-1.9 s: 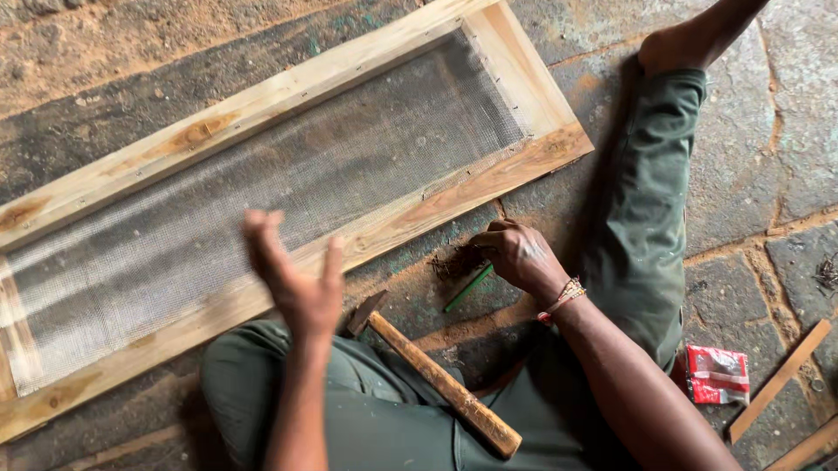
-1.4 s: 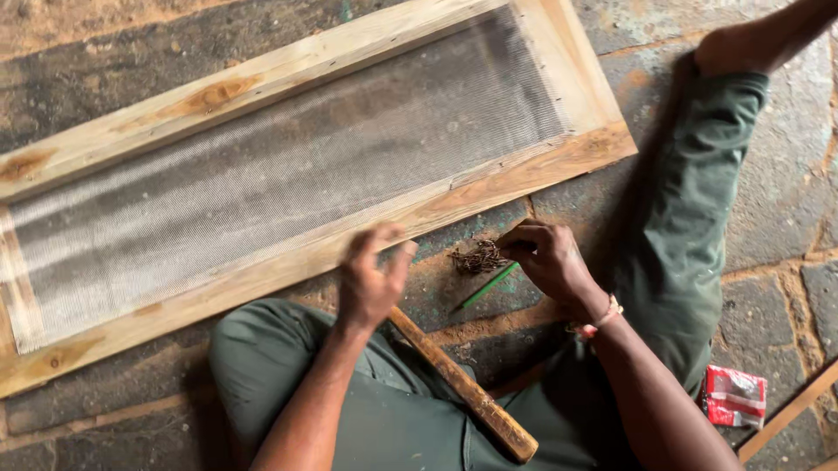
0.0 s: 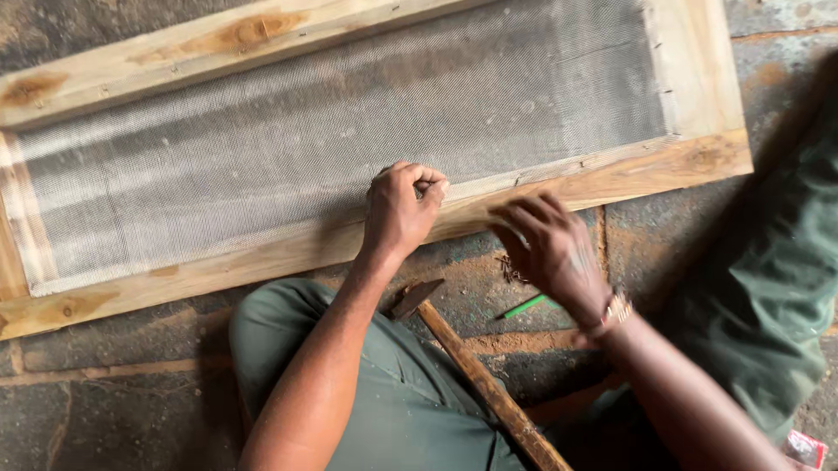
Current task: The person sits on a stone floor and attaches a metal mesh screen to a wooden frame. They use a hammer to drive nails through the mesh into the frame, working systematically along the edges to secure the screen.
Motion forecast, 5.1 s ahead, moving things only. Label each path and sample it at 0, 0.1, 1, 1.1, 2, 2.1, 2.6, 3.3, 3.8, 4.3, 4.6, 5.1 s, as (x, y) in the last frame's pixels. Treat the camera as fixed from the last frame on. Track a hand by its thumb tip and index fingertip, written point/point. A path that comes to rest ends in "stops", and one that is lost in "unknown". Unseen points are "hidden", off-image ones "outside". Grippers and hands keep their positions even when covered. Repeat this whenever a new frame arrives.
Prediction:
wooden-handled hammer: (482, 381) (482, 381) (482, 381) (482, 381) (482, 381) (482, 381) (482, 381) (538, 257) (530, 257) (532, 250) (528, 246) (536, 262)
left hand: (443, 184)/(438, 183) (443, 186)/(439, 186) (446, 186)/(444, 192) (448, 186)/(446, 193) (446, 194)/(445, 194) (444, 197)/(446, 195) (448, 194)/(445, 194) (444, 190)/(441, 192) (445, 190)/(443, 197) (417, 172)/(417, 161) (403, 170)/(395, 148) (404, 171)/(394, 148)
right hand: (487, 230)/(488, 214) (473, 212)/(473, 191) (478, 209)/(471, 199) (478, 211)/(471, 200) (474, 213)/(469, 201) (474, 213)/(470, 202) (474, 272)/(468, 257) (538, 273)/(545, 226) (529, 272)/(518, 231) (535, 259)/(539, 218) (527, 253)/(518, 214) (531, 267)/(512, 228)

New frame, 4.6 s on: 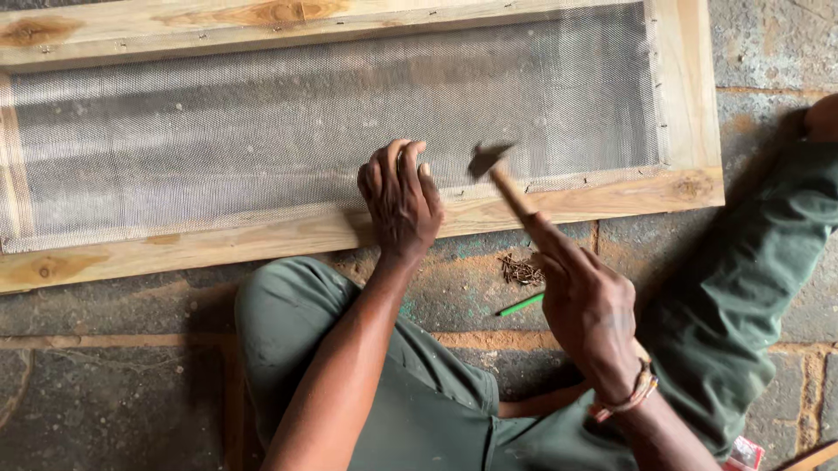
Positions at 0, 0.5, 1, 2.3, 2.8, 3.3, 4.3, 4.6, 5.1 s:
wooden-handled hammer: (550, 245) (549, 262) (553, 258) (495, 368) (492, 384) stops
left hand: (423, 167)/(419, 146) (424, 169)/(417, 145) (424, 166)/(417, 143) (459, 169)/(463, 165) (467, 252)/(472, 257) (469, 266)/(459, 266) (471, 253)/(472, 249) (482, 265)/(489, 257) (486, 265)/(492, 259)
right hand: (538, 254)/(536, 217) (536, 269)/(523, 231) (539, 261)/(537, 223) (488, 372)/(486, 330) (460, 386)/(459, 342) (459, 384)/(460, 341) stops

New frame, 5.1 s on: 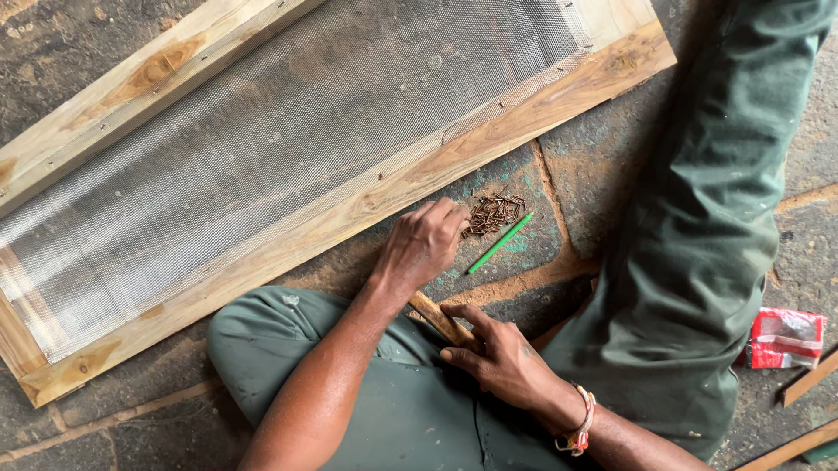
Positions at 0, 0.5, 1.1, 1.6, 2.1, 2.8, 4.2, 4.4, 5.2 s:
wooden-handled hammer: (469, 348) (472, 347) (452, 336) (452, 336) (452, 336) (463, 299) (400, 237) (396, 239) (405, 236)
small metal nail: (466, 222) (420, 198) (318, 191) (329, 183) (332, 187) (316, 188) hidden hidden hidden
left hand: (458, 222)/(463, 213) (419, 204)/(425, 194) (336, 190)/(339, 186) (348, 187)/(354, 179) (355, 191)/(356, 182) (345, 187)/(334, 171) (199, 220)/(116, 221) (204, 220)/(123, 221) (205, 220)/(127, 221)
right hand: (442, 356)/(443, 310) (447, 355)/(446, 308) (419, 261)/(410, 228) (369, 196)/(360, 191) (381, 201)/(373, 195) (479, 300)/(475, 258) (435, 239)/(416, 205) (428, 235)/(415, 198) (430, 233)/(408, 199)

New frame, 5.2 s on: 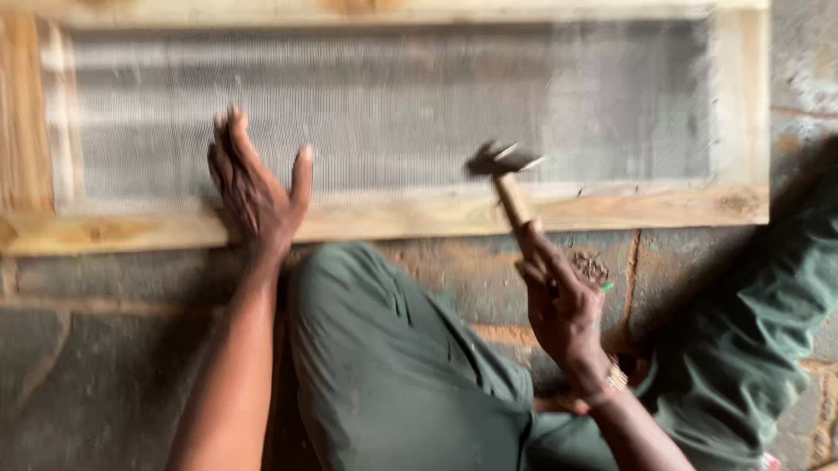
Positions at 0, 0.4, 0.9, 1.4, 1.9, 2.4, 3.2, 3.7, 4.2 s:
wooden-handled hammer: (542, 262) (530, 270) (526, 356) (528, 382) (528, 382) (528, 382) (579, 363) (587, 278) (584, 275)
small metal nail: hidden hidden hidden hidden (550, 259) (562, 261) (508, 190) stops
left hand: (307, 152)/(235, 113) (306, 153)/(237, 114) (293, 149)/(231, 116) (445, 167)/(448, 153) (530, 241)/(525, 237) (551, 261)/(548, 260) (502, 191)/(495, 187) (496, 194)/(489, 195) (477, 189)/(483, 164)
right hand: (519, 265)/(523, 229) (517, 271)/(511, 228) (506, 356)/(508, 318) (563, 281)/(561, 276) (551, 261)/(550, 258) (568, 263)/(569, 250) (540, 338)/(537, 315) (546, 258)/(560, 214) (544, 250)/(554, 206)

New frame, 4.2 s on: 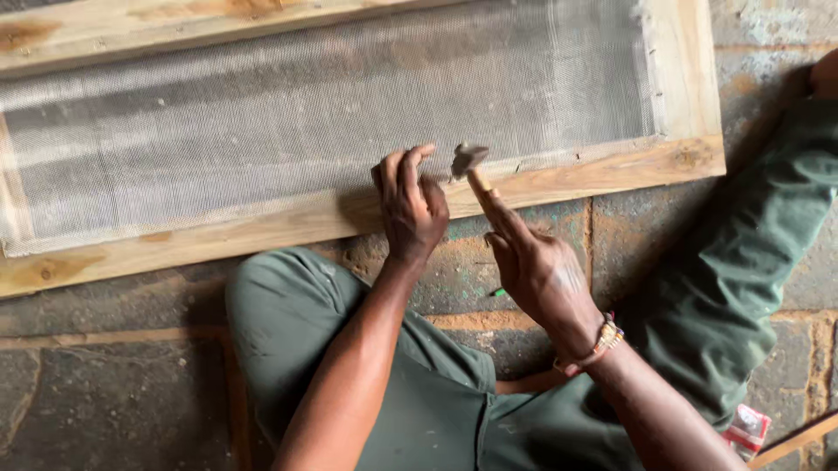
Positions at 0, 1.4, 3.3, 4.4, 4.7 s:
wooden-handled hammer: (524, 253) (525, 249) (497, 369) stops
wooden frame with mesh screen: (334, 118) (334, 118) (371, 114) (443, 93) (443, 93)
left hand: (424, 176)/(424, 150) (425, 178)/(421, 141) (86, 263)/(26, 249) (468, 255)/(472, 239) (440, 213)/(443, 206)
right hand: (491, 230)/(496, 184) (497, 232)/(500, 188) (535, 256)/(540, 244) (497, 301)/(500, 259) (487, 302)/(489, 272)

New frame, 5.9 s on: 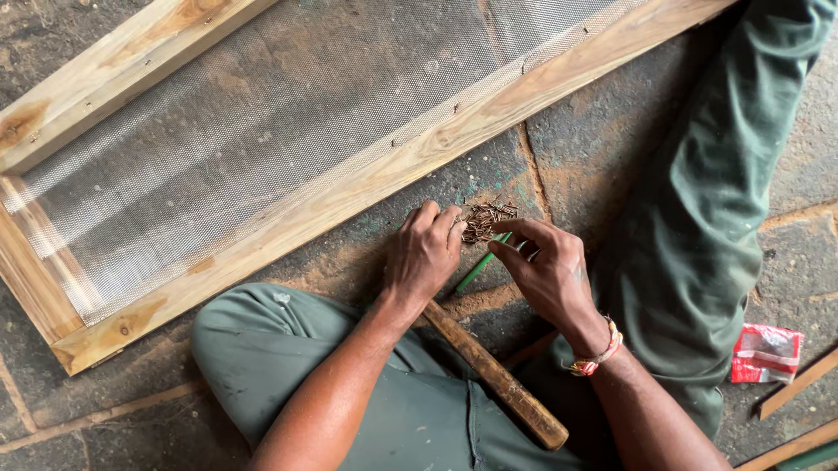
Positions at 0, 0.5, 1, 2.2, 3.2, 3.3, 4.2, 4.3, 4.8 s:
wooden-handled hammer: (479, 360) (479, 360) (479, 360) (479, 360) (417, 206) (416, 202) (386, 213) (406, 215) (414, 202)
small metal nail: (463, 222) (459, 220) (348, 157) (363, 155) (362, 154) (362, 153) hidden hidden hidden
left hand: (460, 223)/(456, 211) (451, 221)/(450, 218) (345, 158)/(345, 156) (359, 165)/(357, 148) (361, 161)/(341, 142) (362, 163)/(343, 143) (297, 150)/(260, 133) (296, 150)/(259, 133) (299, 150)/(266, 134)
right hand: (491, 247)/(495, 226) (490, 248)/(493, 227) (476, 244)/(477, 221) (388, 164)/(383, 166) (421, 197)/(407, 159) (419, 194)/(403, 159) (411, 196)/(397, 162) (417, 199)/(405, 162) (423, 198)/(407, 166)

